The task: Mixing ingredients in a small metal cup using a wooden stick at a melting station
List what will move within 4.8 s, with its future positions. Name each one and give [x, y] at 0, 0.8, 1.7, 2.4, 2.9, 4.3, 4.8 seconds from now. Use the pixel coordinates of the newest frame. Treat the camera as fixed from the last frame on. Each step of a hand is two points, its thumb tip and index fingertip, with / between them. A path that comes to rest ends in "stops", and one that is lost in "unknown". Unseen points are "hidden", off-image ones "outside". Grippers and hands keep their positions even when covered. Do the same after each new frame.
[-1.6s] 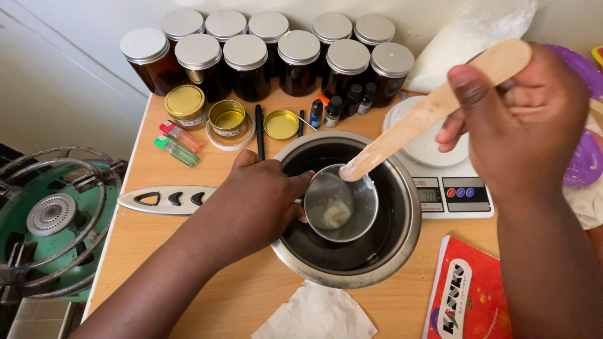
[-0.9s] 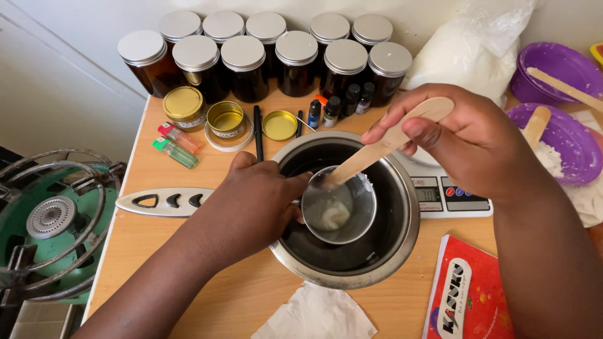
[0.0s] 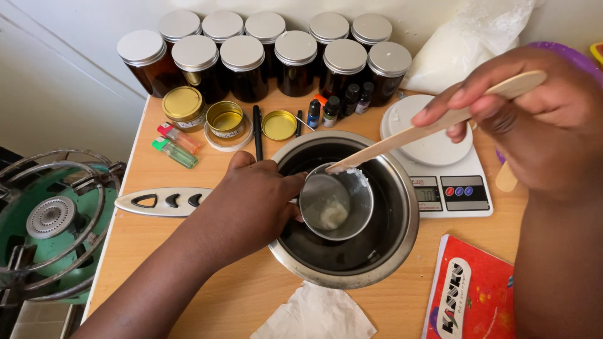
wooden stirring stick: [436, 123] [396, 166] [372, 177] [373, 174] [357, 184] [375, 165] [361, 175]
right hand: [472, 100]/[458, 106] [417, 168]/[395, 167] [376, 170]/[359, 171] [380, 161]/[364, 160] [358, 172]/[345, 172] [378, 152]/[364, 150] [366, 157]/[352, 160]

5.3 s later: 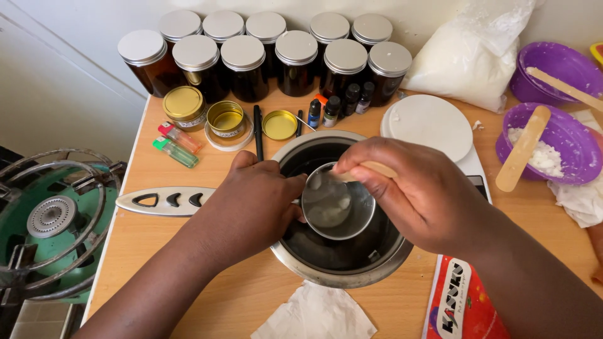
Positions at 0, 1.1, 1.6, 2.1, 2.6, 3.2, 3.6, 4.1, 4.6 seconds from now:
wooden stirring stick: [366, 170] [368, 165] [368, 173] [370, 179] [361, 179] [455, 121] [405, 155] [448, 128] [382, 149]
right hand: [360, 175]/[343, 164] [372, 157]/[356, 156] [370, 164]/[355, 166] [370, 165]/[356, 170] [366, 166]/[351, 171] [481, 84]/[474, 86] [435, 158]/[429, 150] [469, 98]/[464, 100] [389, 138]/[379, 138]

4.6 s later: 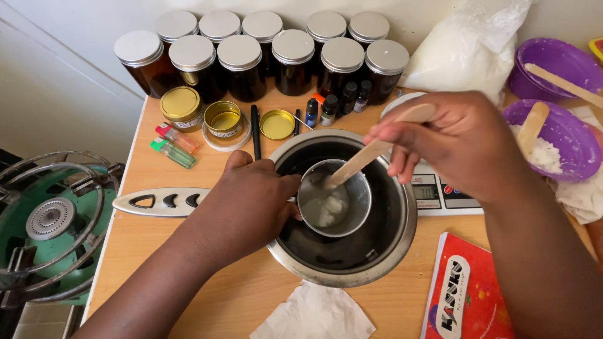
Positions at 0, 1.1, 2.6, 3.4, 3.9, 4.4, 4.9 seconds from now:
wooden stirring stick: [378, 147] [405, 180] [383, 179] [364, 171] [359, 172] [362, 171] [354, 166]
right hand: [384, 136]/[375, 136] [422, 193]/[410, 183] [384, 188]/[372, 183] [371, 164]/[359, 162] [363, 168]/[355, 168] [359, 161]/[357, 164] [350, 154]/[346, 151]

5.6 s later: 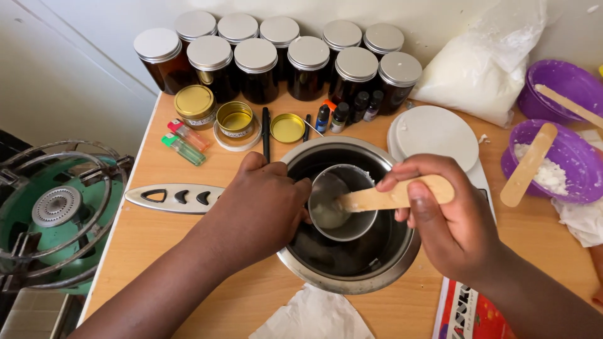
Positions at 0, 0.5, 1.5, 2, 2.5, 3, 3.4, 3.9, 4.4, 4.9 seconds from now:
wooden stirring stick: [396, 196] [402, 192] [405, 198] [393, 206] [402, 194] [403, 198] [387, 209] [386, 215] [388, 205] [396, 195]
right hand: [417, 190]/[397, 171] [427, 185]/[411, 171] [423, 192]/[405, 181] [424, 219]/[399, 210] [425, 204]/[405, 191] [420, 199]/[401, 188] [412, 216]/[389, 202] [398, 226]/[376, 221] [407, 221]/[387, 212] [420, 186]/[403, 180]

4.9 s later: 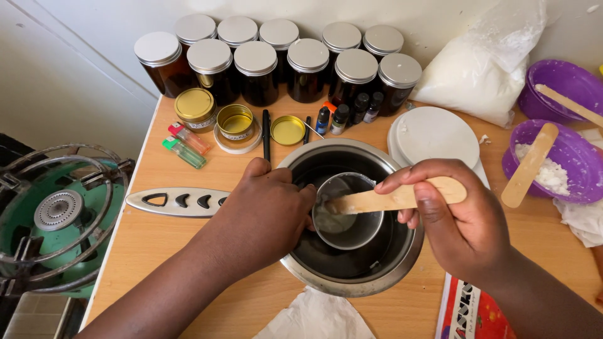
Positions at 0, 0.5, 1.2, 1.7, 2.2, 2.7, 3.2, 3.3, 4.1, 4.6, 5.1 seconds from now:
wooden stirring stick: [398, 198] [389, 208] [389, 208] [447, 161] [424, 176] [438, 204] [479, 202] [474, 200] [413, 216] [419, 205] [378, 203]
right hand: [422, 189]/[404, 183] [406, 221]/[383, 215] [407, 204]/[387, 196] [487, 128]/[480, 134] [465, 176]/[439, 172] [465, 224]/[485, 220] [554, 229]/[531, 204] [527, 232]/[500, 199] [436, 237]/[412, 227] [443, 214]/[419, 205] [405, 205]/[381, 192]

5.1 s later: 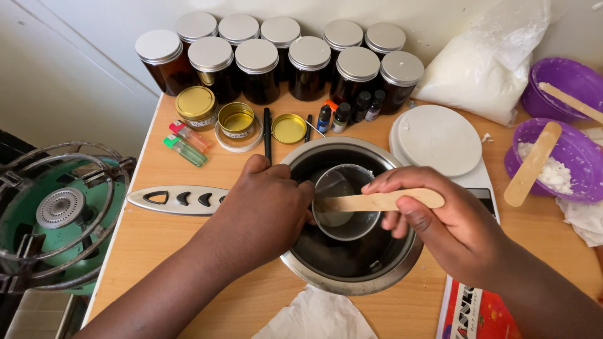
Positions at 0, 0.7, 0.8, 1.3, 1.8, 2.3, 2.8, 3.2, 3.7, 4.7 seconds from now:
wooden stirring stick: [380, 202] [400, 201] [382, 216] [407, 183] [444, 169] [373, 181] [376, 185] [368, 192] [382, 177] [363, 193]
right hand: [407, 204]/[382, 191] [420, 213]/[401, 200] [408, 221]/[383, 211] [432, 175]/[411, 165] [467, 113]/[453, 123] [386, 158]/[376, 149] [383, 165]/[368, 157] [371, 180]/[357, 173] [386, 160]/[372, 160] [365, 190]/[343, 184]

